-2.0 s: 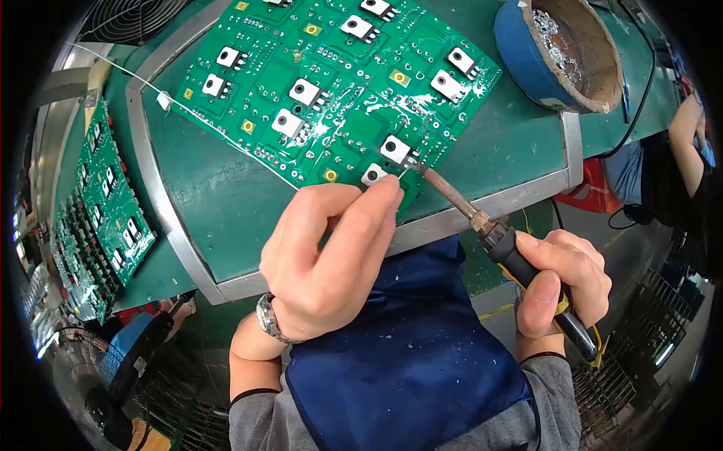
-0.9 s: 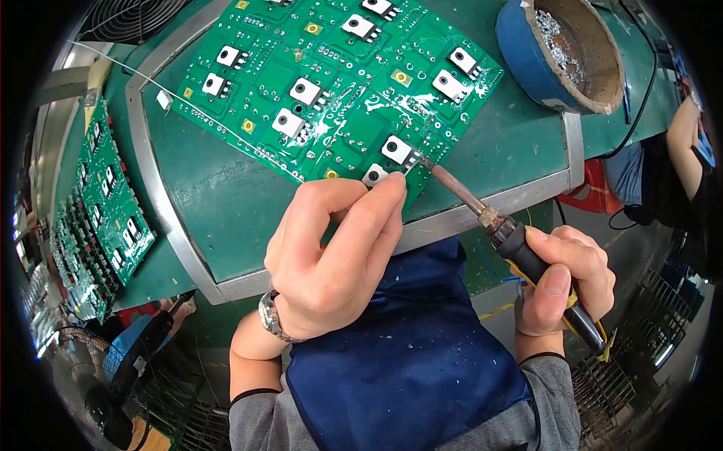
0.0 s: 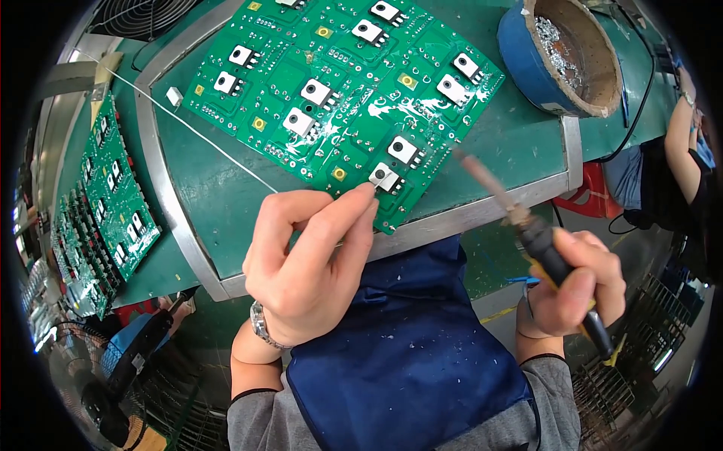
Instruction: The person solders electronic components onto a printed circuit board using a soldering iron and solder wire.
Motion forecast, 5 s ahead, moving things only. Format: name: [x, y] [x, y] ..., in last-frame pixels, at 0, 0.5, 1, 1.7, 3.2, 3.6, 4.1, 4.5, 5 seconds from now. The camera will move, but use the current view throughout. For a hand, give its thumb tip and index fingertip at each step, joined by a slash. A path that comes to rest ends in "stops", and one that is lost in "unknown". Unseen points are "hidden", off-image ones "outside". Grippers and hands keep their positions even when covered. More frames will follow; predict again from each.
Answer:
green circuit board panel: [345, 90] [345, 90] [354, 73] [335, 96] [314, 137] [310, 141] [293, 149] [324, 123] [326, 127]
soldering iron: [538, 240] [620, 143] [604, 128] [582, 113] [548, 114] [549, 113] [559, 120] [535, 118] [511, 139]
solder wire: [203, 136] [163, 152] [166, 143] [166, 143] [166, 143] [166, 143] [166, 143] [166, 143] [181, 158]
left hand: [357, 210]/[360, 191] [278, 220]/[277, 192] [287, 198]/[295, 155] [213, 198]/[228, 143] [237, 397]/[184, 183] [254, 385]/[189, 198] [242, 351]/[193, 203] [248, 221]/[236, 149] [241, 240]/[229, 214]
right hand: [584, 272]/[563, 234] [643, 158]/[637, 137] [611, 167]/[609, 119] [496, 181]/[576, 107] [517, 197]/[558, 107] [509, 210]/[559, 112] [490, 219]/[561, 119] [466, 186]/[533, 118] [465, 207]/[505, 152]

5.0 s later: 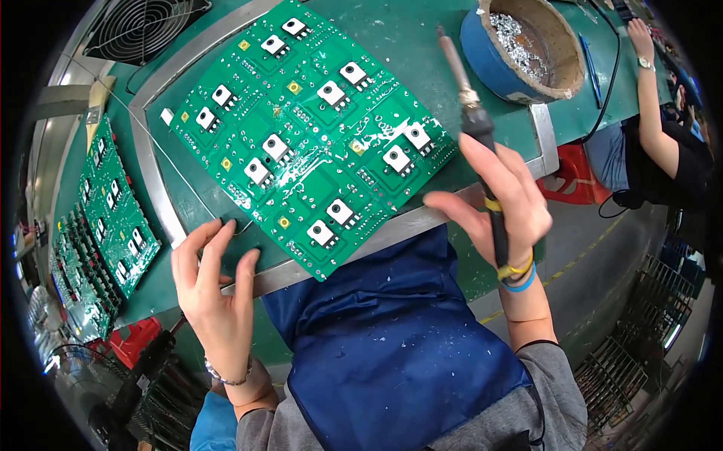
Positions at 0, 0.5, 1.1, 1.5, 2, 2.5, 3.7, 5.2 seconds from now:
soldering iron: [479, 130] [513, 240] [499, 232] [500, 232] [502, 231] [603, 147] [508, 222] [491, 118]
solder wire: [179, 173] [170, 197] [233, 154] [238, 153] [233, 158] [230, 151] [241, 143] [116, 178]
left hand: [237, 248]/[224, 223] [274, 283]/[279, 273] [376, 231]/[386, 203] [378, 225]/[386, 199] [368, 228]/[375, 201] [375, 229]/[384, 203] [387, 216]/[399, 189] [248, 219]/[250, 183]
right hand: [443, 199]/[473, 142] [540, 263]/[536, 237] [520, 241]/[515, 223] [522, 241]/[516, 222] [531, 240]/[522, 224] [620, 162]/[608, 137] [544, 229]/[525, 212] [454, 171]/[487, 113]

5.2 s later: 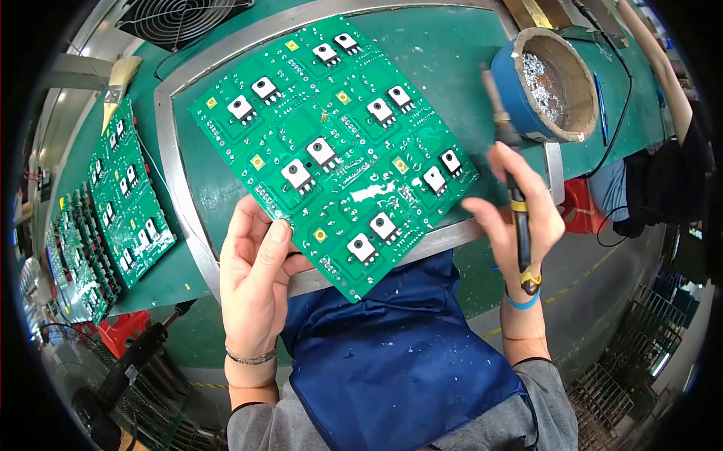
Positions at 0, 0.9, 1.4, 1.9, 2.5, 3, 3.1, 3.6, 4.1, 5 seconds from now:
green circuit board panel: [339, 147] [345, 151] [342, 143] [343, 147] [325, 166] [329, 171] [328, 174] [328, 177] [338, 151] [336, 155]
soldering iron: [511, 152] [543, 148] [560, 146] [567, 152] [563, 151] [544, 143] [540, 144] [525, 138] [507, 125] [510, 124]
left hand: [277, 225]/[278, 189] [236, 221]/[248, 172] [220, 215]/[241, 169] [204, 224]/[233, 176] [228, 293]/[218, 199] [255, 327]/[212, 205] [261, 328]/[213, 207] [276, 327]/[215, 211] [289, 275]/[246, 193] [304, 274]/[248, 192]
right hand: [472, 197]/[509, 148] [477, 206]/[548, 138] [485, 205]/[564, 138] [492, 205]/[576, 141] [496, 204]/[570, 143] [491, 198]/[552, 137] [490, 197]/[547, 134] [484, 190]/[534, 131] [484, 166]/[518, 113] [484, 165]/[518, 113]

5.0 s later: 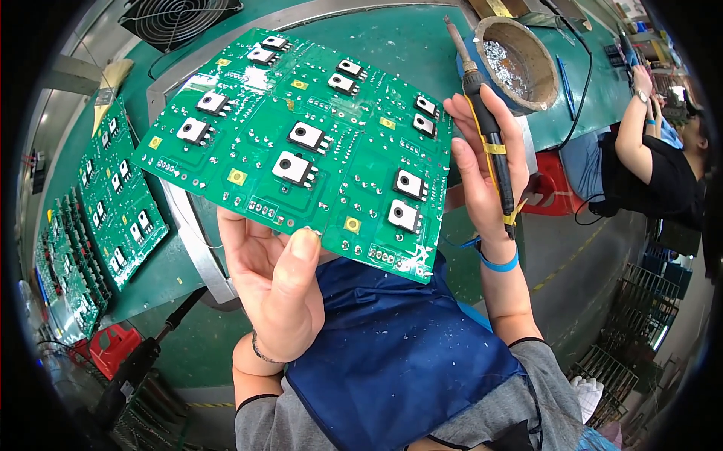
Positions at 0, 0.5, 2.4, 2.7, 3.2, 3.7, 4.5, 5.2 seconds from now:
green circuit board panel: [324, 135] [325, 139] [322, 144] [318, 143] [314, 143] [330, 137] [327, 157] [309, 181]
soldering iron: [477, 99] [481, 103] [515, 105] [525, 106] [522, 107] [518, 109] [507, 117] [506, 127]
left hand: [303, 234]/[246, 169] [317, 241]/[263, 176] [292, 255]/[259, 174] [273, 247]/[260, 169] [266, 248]/[259, 165] [293, 246]/[269, 165] [349, 298]/[266, 196] [335, 327]/[260, 231]
right hand: [458, 138]/[483, 89] [460, 143]/[488, 92] [481, 146]/[524, 95] [490, 152]/[535, 99] unknown

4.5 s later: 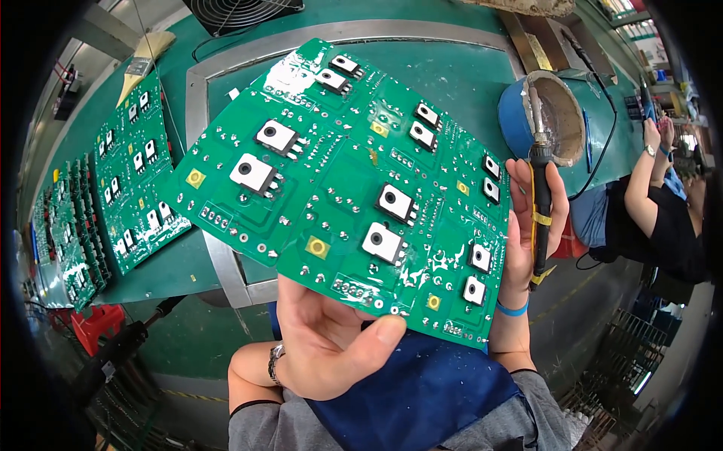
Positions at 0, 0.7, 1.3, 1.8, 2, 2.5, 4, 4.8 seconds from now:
green circuit board panel: [378, 183] [355, 203] [343, 204] [353, 204] [356, 202] [354, 205] [377, 197] [379, 174]
soldering iron: [540, 169] [538, 178] [539, 183] [554, 195] [559, 195] [557, 200] [531, 177] [541, 167]
left hand: [391, 323]/[318, 212] [360, 346]/[304, 246] [339, 362]/[290, 250] [322, 331]/[289, 237] [319, 331]/[293, 238] [320, 332]/[288, 241] [382, 330]/[337, 240] [329, 294]/[302, 187]
right hand: [507, 209]/[550, 163] [489, 224]/[546, 175] [480, 234]/[545, 187] [488, 246]/[560, 199] [490, 252]/[565, 201] [488, 254]/[563, 204] [497, 223]/[541, 176] [515, 220]/[549, 161]

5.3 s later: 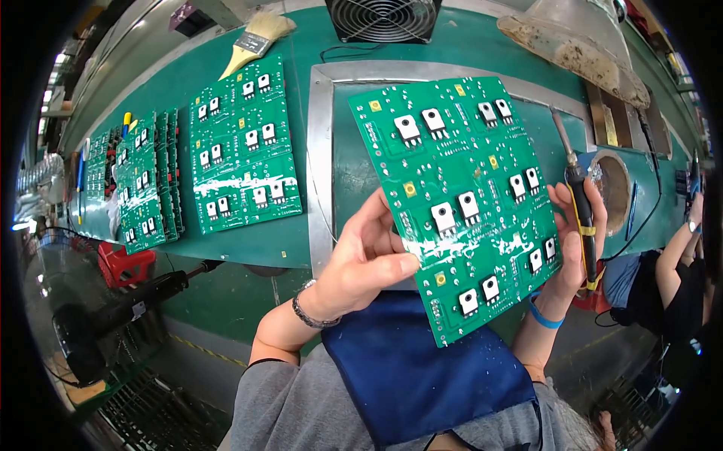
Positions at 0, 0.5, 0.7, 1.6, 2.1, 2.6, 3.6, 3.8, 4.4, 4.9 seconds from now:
green circuit board panel: [480, 197] [455, 193] [478, 205] [466, 187] [461, 179] [474, 196] [490, 178] [492, 180] [486, 177] [491, 181]
soldering iron: [577, 188] [558, 218] [568, 247] [573, 197] [580, 217] [584, 232] [586, 201] [588, 201] [586, 198] hidden
left hand: [416, 261]/[418, 179] [351, 219]/[359, 183] [365, 196]/[375, 170] [417, 194]/[427, 173] [416, 186]/[426, 169] [406, 206]/[415, 190] [404, 185]/[431, 167] stops
right hand: [576, 234]/[588, 181] [534, 230]/[564, 187] [546, 256]/[576, 213] [566, 239]/[565, 192] [592, 197]/[560, 168] [573, 236]/[577, 204] [570, 234]/[590, 201] [574, 234]/[593, 203] [575, 228]/[591, 195] unknown

